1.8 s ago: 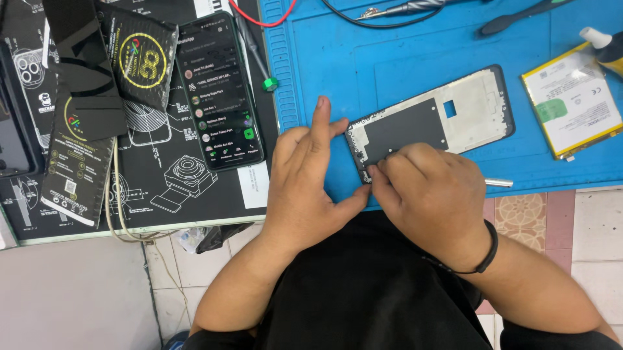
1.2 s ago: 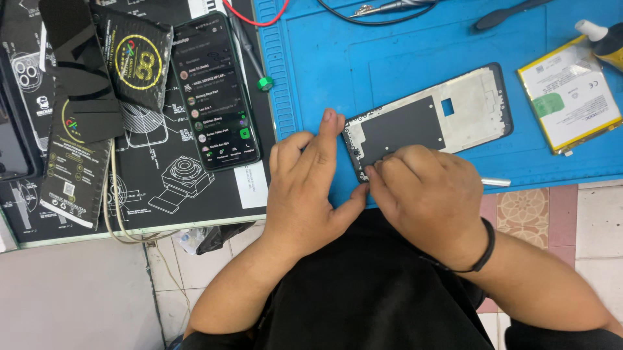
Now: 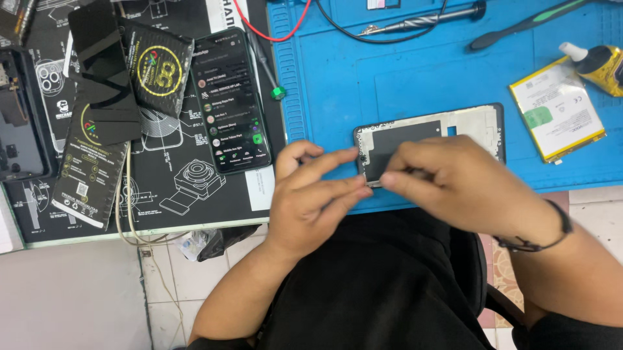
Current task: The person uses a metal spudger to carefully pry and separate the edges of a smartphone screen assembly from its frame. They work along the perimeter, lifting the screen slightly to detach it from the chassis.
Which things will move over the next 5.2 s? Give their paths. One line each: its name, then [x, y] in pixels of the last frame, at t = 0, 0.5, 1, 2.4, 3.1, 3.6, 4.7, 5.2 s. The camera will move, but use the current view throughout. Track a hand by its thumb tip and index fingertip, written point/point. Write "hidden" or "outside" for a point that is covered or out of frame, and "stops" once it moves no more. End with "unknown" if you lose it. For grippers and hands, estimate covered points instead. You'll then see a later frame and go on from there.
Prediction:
smartphone chassis frame: [429, 145] [420, 135] [427, 129] [483, 101] [491, 99] [505, 100] [509, 131] [517, 129]
silver metal spudger: [423, 176] [430, 117] [440, 103] [510, 74] [516, 72] [528, 72] [534, 102] [544, 120]
left hand: [367, 193]/[362, 178] [352, 181]/[325, 158] [403, 129]/[354, 69] [459, 122]/[421, 43] [467, 122]/[413, 37] [477, 123]/[428, 40] [478, 150]/[428, 63] [479, 150]/[449, 60]
right hand: [382, 184]/[392, 174] [397, 171]/[429, 102] [430, 115]/[438, 74] [447, 80]/[461, 79] [450, 71]/[466, 71] [463, 73]/[480, 73] [465, 98]/[482, 97] [468, 121]/[491, 120]

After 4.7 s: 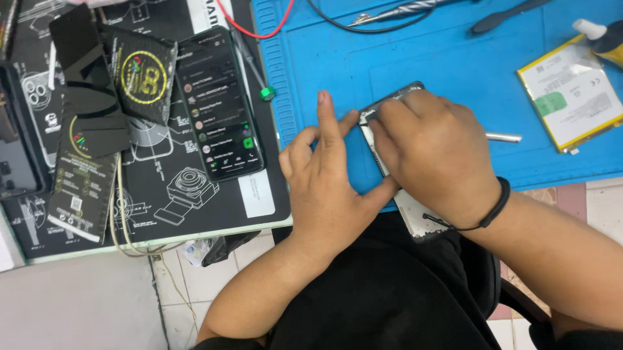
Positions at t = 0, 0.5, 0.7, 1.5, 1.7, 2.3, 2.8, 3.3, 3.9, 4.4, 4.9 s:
smartphone chassis frame: [415, 161] [419, 161] [407, 165] [408, 150] [412, 152] [422, 153] [425, 153] [428, 149] [444, 147] stops
silver metal spudger: [440, 130] [448, 150] [444, 154] [440, 136] [443, 138] [455, 137] [473, 150] [476, 156] [491, 166] stops
left hand: [397, 176]/[321, 96] [396, 177]/[336, 95] [389, 180]/[323, 99] [390, 167]/[327, 88] [392, 169]/[331, 90] [398, 171]/[348, 91] [412, 227]/[387, 125] [411, 228]/[389, 121] [437, 243]/[408, 119] [436, 240]/[401, 115] [444, 246]/[411, 122]
right hand: [375, 125]/[390, 125] [378, 150]/[397, 150] [380, 143]/[400, 147] [376, 129]/[396, 135] [380, 129]/[400, 135] [385, 133]/[405, 134] [396, 150]/[417, 150] [395, 149]/[414, 152] [411, 164]/[427, 167] [413, 156]/[438, 159] [416, 150]/[435, 152]

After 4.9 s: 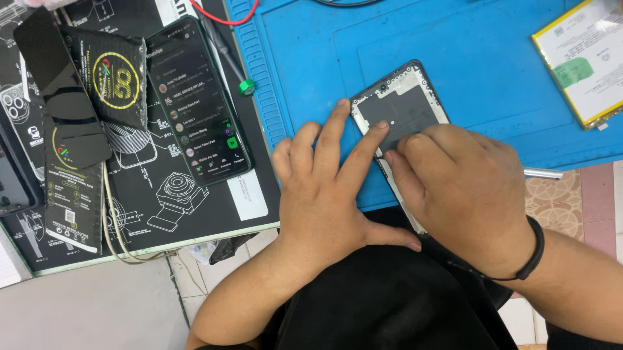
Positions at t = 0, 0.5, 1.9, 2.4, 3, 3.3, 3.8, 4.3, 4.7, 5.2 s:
smartphone chassis frame: [419, 149] [421, 148] [398, 107] [411, 105] [416, 103] [416, 105] [423, 107] [430, 104] [429, 109] [424, 107]
silver metal spudger: [469, 166] [479, 169] [464, 112] [468, 106] [478, 103] [475, 108] [492, 118] [494, 116] [506, 134] [501, 135]
left hand: [423, 253]/[381, 127] [423, 253]/[384, 126] [418, 216]/[351, 102] [432, 221]/[361, 101] [432, 219]/[362, 98] [431, 221]/[361, 100] [440, 224]/[366, 101] stops
right hand: [390, 156]/[409, 157] [391, 164]/[413, 169] [378, 125]/[402, 121] [380, 114]/[408, 120] [385, 116]/[416, 123] [384, 121]/[417, 126] [391, 130]/[424, 136] [395, 128]/[425, 135] [398, 144]/[427, 150] [401, 143]/[431, 153]

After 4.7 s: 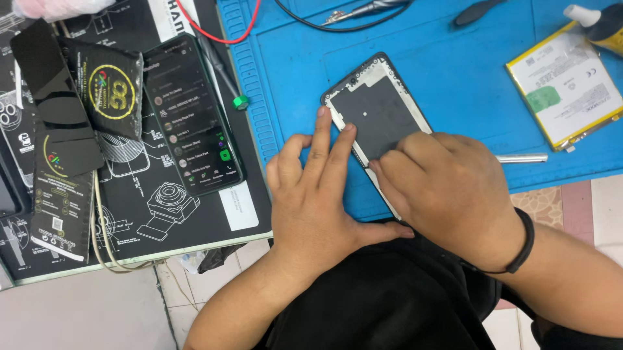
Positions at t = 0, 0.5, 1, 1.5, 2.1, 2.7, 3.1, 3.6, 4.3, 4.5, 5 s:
smartphone chassis frame: [395, 138] [390, 136] [389, 141] [392, 147] [378, 148] [363, 144] [365, 143] [371, 138] [375, 147] [380, 146] [386, 149]
silver metal spudger: [456, 162] [451, 163] [464, 184] [461, 185] [450, 194] [430, 185] [433, 184] [439, 176] [455, 202] [464, 210] [475, 218]
left hand: [410, 238]/[346, 131] [408, 236]/[343, 129] [404, 229]/[345, 132] [404, 230]/[348, 136] [396, 232]/[338, 138] [389, 234]/[327, 136] [393, 235]/[330, 136] [397, 233]/[334, 132] [395, 235]/[338, 137] [400, 236]/[340, 137] [404, 236]/[347, 138]
right hand: [369, 167]/[393, 173] [372, 166]/[396, 176] [379, 185]/[404, 197] [379, 183]/[400, 194] [370, 195]/[398, 207] [359, 176]/[378, 186] [362, 176]/[383, 186] [363, 173]/[387, 186] [378, 201]/[403, 216] [378, 201]/[403, 216] [390, 215]/[414, 227]

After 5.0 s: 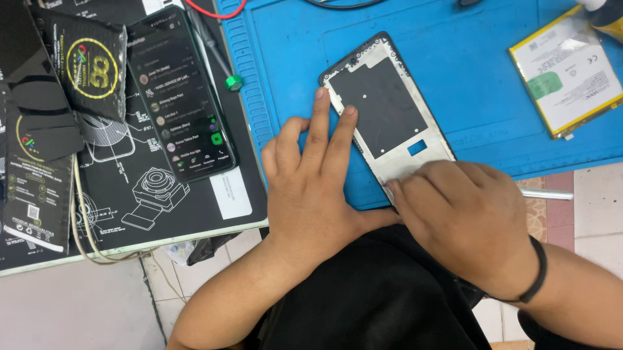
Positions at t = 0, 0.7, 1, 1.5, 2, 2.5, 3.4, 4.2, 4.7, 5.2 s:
smartphone chassis frame: [391, 121] [399, 124] [400, 123] [397, 116] [401, 137] [401, 137] [395, 150] [351, 137] [374, 135] [406, 133]
silver metal spudger: [478, 190] [491, 197] [502, 203] [498, 184] [528, 195] hidden hidden [517, 209] [543, 221] [577, 236]
left hand: [404, 212]/[350, 110] [409, 220]/[353, 114] [413, 224]/[355, 111] [409, 222]/[353, 106] [414, 253]/[410, 172] [417, 300]/[419, 275] [393, 258]/[367, 212] [370, 190]/[347, 172] unknown
right hand: [392, 189]/[416, 201] [406, 204]/[431, 212] [410, 211]/[435, 215] [413, 208]/[437, 207] [473, 190]/[494, 189] [439, 272]/[442, 268] [423, 240]/[462, 165] [373, 226]/[401, 154] unknown

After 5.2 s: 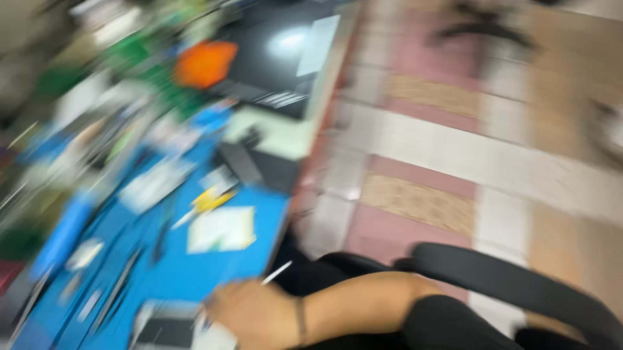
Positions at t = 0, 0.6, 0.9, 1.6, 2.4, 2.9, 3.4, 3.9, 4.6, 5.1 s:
smartphone chassis frame: [180, 329] outside [145, 348] outside [232, 301] [181, 330] [177, 318] [182, 311] [188, 311] [192, 306]
silver metal spudger: [275, 273] hidden hidden hidden [221, 258] [174, 328] [191, 324] [191, 324] [199, 319] [202, 318]
left hand: [201, 315]/[177, 323] outside outside outside outside outside outside outside outside outside
right hand: outside/[203, 294] outside/[165, 328] outside/[157, 321] [232, 329]/[211, 300] [265, 316]/[200, 300] [181, 332]/[149, 337] [165, 349]/[181, 342] outside/[179, 349] outside/[190, 347] outside/[191, 346]

